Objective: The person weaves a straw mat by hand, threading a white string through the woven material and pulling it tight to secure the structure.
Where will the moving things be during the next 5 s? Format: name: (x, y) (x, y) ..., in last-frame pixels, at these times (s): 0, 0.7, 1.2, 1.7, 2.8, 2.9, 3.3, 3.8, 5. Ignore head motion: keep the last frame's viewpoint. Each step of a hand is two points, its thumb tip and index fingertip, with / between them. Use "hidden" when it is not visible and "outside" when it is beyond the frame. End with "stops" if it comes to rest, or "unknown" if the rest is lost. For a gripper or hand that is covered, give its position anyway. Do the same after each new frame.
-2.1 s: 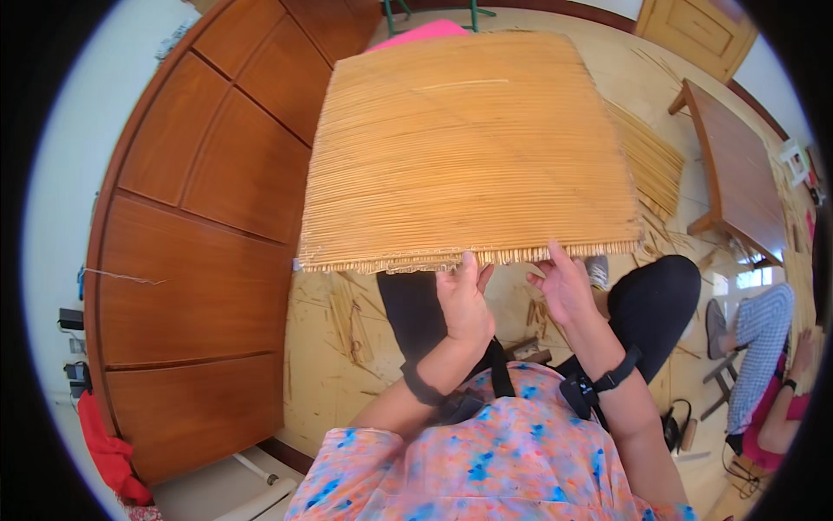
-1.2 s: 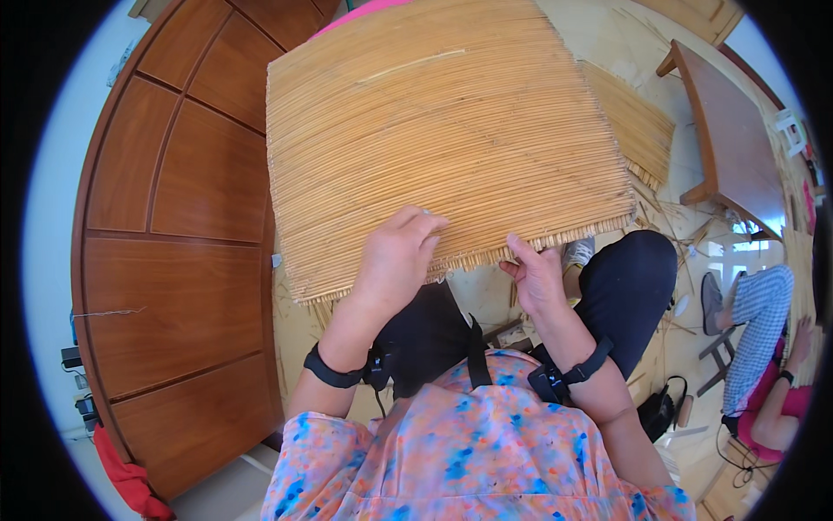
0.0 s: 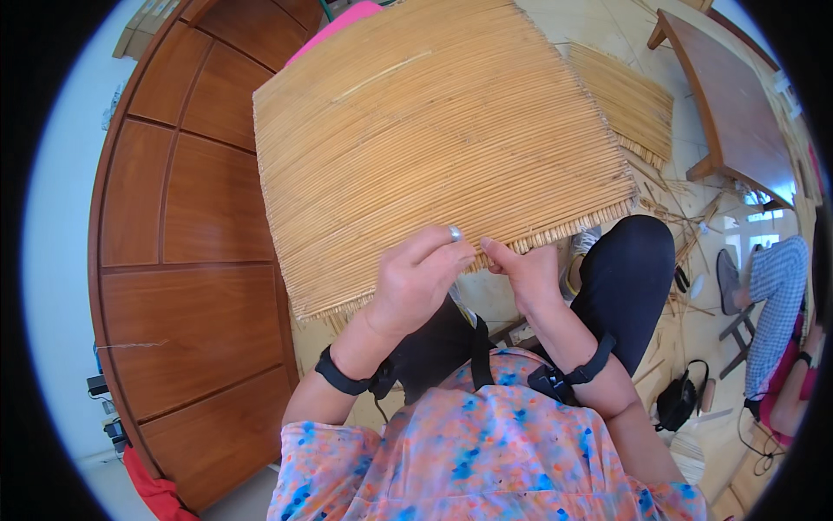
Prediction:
white string with needle: (469, 258) (461, 241) (401, 209) (428, 230) (431, 232) (431, 232) (433, 232) (434, 232) hidden
left hand: (464, 253)/(466, 249) (445, 191)/(459, 188) (326, 126)/(345, 133) (401, 273)/(429, 255) (407, 277)/(433, 256) (406, 278)/(432, 256) (405, 278)/(432, 257) (407, 278)/(433, 257) (429, 253)/(430, 249)
right hand: (484, 240)/(491, 238) (480, 238)/(482, 229) (480, 241)/(483, 231) (481, 247)/(479, 244) (477, 249)/(478, 243) (477, 249)/(478, 243) (478, 248)/(477, 248) stops

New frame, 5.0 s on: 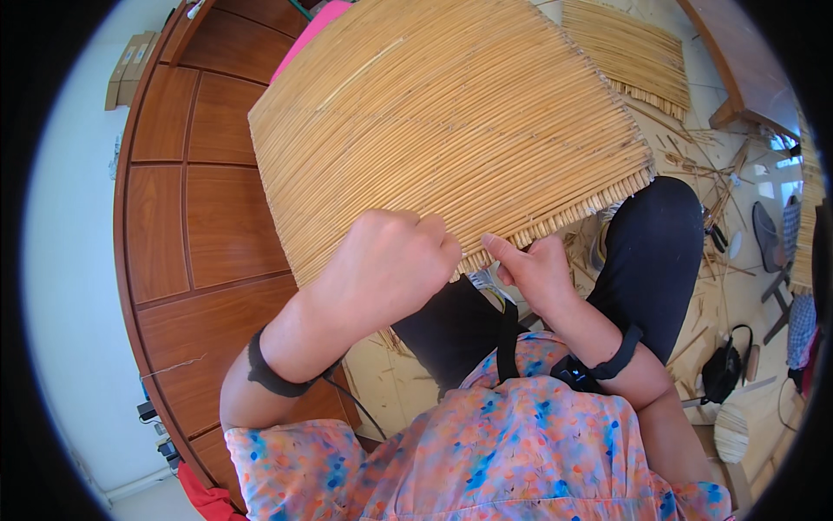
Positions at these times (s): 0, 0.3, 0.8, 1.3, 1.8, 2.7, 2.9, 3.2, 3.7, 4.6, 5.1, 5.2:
large woven straw mat: (436, 130) (438, 130) (484, 98) (601, 228) (595, 198) (476, 175) (468, 164) (467, 157) (464, 165) (466, 167) (482, 182) (492, 176)
white string with needle: hidden hidden (489, 211) (732, 251) hidden hidden hidden hidden hidden (399, 186) (429, 138) (445, 123)
left hand: (427, 255)/(428, 251) (434, 252)/(430, 251) (465, 188)/(496, 187) (807, 211)/(800, 179) (584, 135)/(591, 125) (391, 161)/(398, 153) (384, 164)/(390, 156) (382, 162)/(385, 155) (384, 160)/(387, 157) (391, 155)/(390, 143) (477, 234)/(459, 192) (472, 234)/(462, 189)
right hand: (486, 238)/(486, 241) (490, 238)/(489, 238) (581, 182)/(571, 174) unknown

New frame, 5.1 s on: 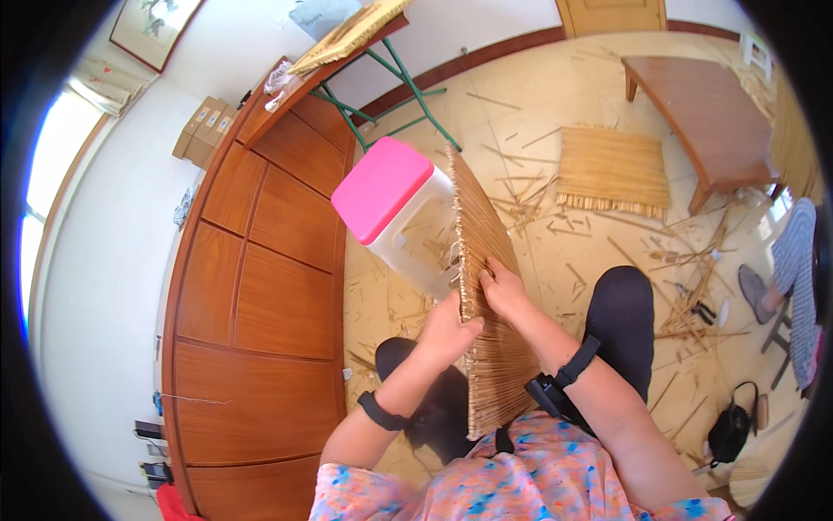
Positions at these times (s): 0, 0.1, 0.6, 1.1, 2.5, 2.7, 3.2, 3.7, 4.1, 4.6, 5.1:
large woven straw mat: (489, 289) (495, 283) (529, 105) (413, 201) (417, 233) (410, 230) (420, 225) stops
white string with needle: (454, 258) (465, 247) (653, 40) (463, 208) (471, 265) (469, 266) (458, 275) stops
left hand: (483, 322)/(473, 294) (479, 318)/(474, 290) (436, 396)/(441, 324) (363, 292)/(358, 270) (484, 312)/(485, 309) (474, 319)/(473, 319) (469, 321)/(473, 320) (475, 320)/(476, 320) (478, 321)/(478, 325) stops
right hand: (482, 273)/(490, 257) (493, 267)/(501, 242) (574, 258)/(593, 132) (455, 282)/(464, 229) (476, 284)/(485, 288) (476, 281)/(484, 286) (475, 285)/(482, 290) (474, 286)/(484, 290) (473, 291)/(482, 294) (474, 288)/(484, 292) (468, 302)/(483, 307)

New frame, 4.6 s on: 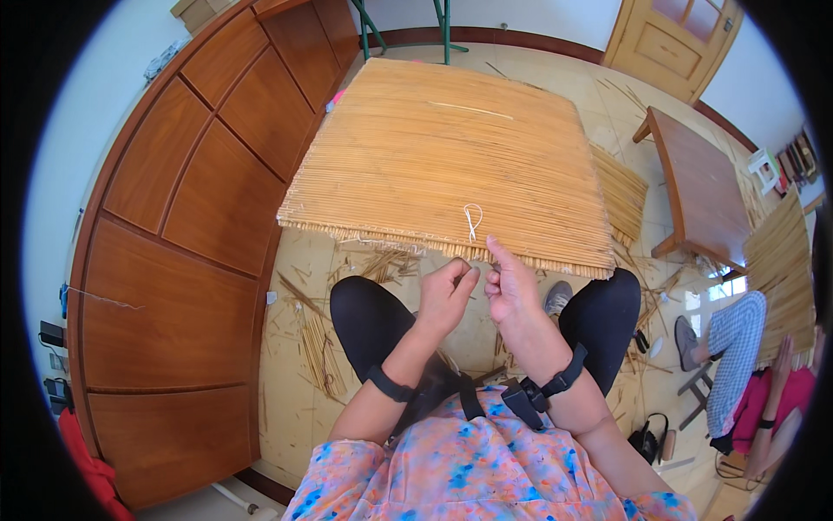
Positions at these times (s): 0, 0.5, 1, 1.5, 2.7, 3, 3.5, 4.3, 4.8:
large woven straw mat: (456, 156) (455, 156) (451, 156) (451, 156) (506, 127) (635, 147) (707, 198) (590, 251) (560, 239)
white string with needle: (472, 223) (471, 223) (469, 224) (469, 222) (557, 167) (683, 168) (731, 209) (599, 198) (580, 221)
left hand: (475, 272)/(469, 282) (475, 271)/(468, 279) (474, 273)/(470, 276) (470, 276)/(467, 277) (468, 137)/(471, 123) (594, 129)/(596, 111) (682, 158)/(677, 131) (523, 249)/(498, 246) (543, 285)/(546, 266)
right hand: (488, 239)/(492, 247) (478, 250)/(485, 262) (473, 253)/(486, 266) (475, 254)/(489, 266) (586, 198)/(553, 208) (699, 209)/(670, 201) (751, 227)/(722, 219) (608, 202)/(603, 213) (570, 226)/(581, 213)

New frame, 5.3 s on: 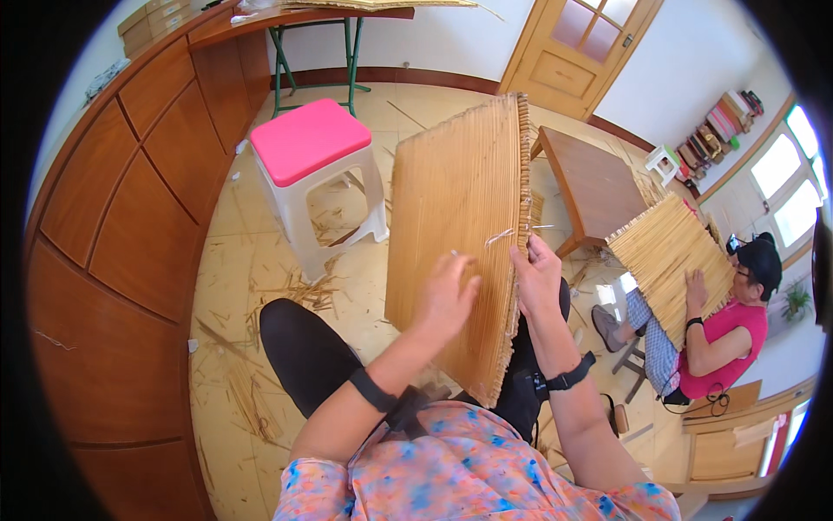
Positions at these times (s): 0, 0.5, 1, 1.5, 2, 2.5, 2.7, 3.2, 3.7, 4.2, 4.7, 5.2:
large woven straw mat: (462, 234) (462, 247) (462, 243) (456, 247) (454, 253) (455, 253) (473, 251) (591, 177) (478, 155) (477, 166) (371, 156) (323, 188)
white string with needle: (500, 237) (508, 262) (503, 256) (490, 262) (541, 210) (575, 187) (596, 195) (719, 303) (612, 276) (640, 299) (482, 244) (377, 298)
left hand: (477, 283)/(474, 261) (498, 270)/(495, 263) (495, 243)/(493, 236) (497, 231)/(491, 232) (611, 152)/(601, 164) (643, 121)/(634, 136) (678, 124)/(674, 142) (775, 384)/(778, 363) (617, 386)/(618, 373) (598, 403)/(622, 383) (461, 294)/(466, 292) (341, 327)/(347, 337)
right hand: (511, 249)/(511, 229) (516, 281)/(521, 255) (507, 280)/(515, 252) (472, 271)/(473, 249) (471, 272)/(476, 247) (481, 261)/(491, 234) (499, 258)/(509, 229) (616, 275)/(632, 247) (576, 191)/(583, 169) (602, 208)/(606, 186) (461, 180)/(468, 171) (378, 277)/(373, 252)

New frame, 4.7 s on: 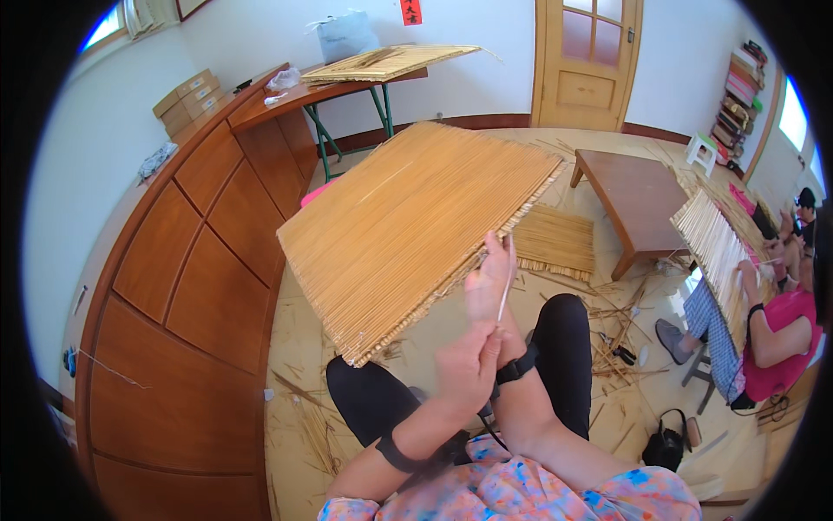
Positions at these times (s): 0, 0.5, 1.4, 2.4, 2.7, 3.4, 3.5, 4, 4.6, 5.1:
large woven straw mat: (410, 221) (376, 252) (371, 261) (320, 253) (306, 220) (286, 174) (285, 175) (311, 177) (460, 169) (559, 187)
white string with needle: (506, 287) (428, 343) (432, 361) (396, 307) (354, 260) (304, 216) (321, 209) (360, 226) (430, 256) (441, 255)
left hand: (493, 333)/(497, 330) (398, 370)/(404, 378) (438, 390)/(443, 398) (381, 341)/(389, 344) (339, 312)/(343, 313) (335, 290)/(331, 290) (375, 292)/(368, 288) (299, 219)/(293, 219) (328, 257)/(318, 248) (385, 324)/(384, 317)
right hand: (491, 230)/(497, 219) (434, 325)/(428, 303) (418, 299)/(422, 308) (409, 234)/(401, 253) (393, 168)/(375, 203) (378, 91)/(356, 123) (375, 91)/(353, 124) (375, 121)/(364, 148) (545, 90)/(484, 147) (463, 258)/(494, 240)

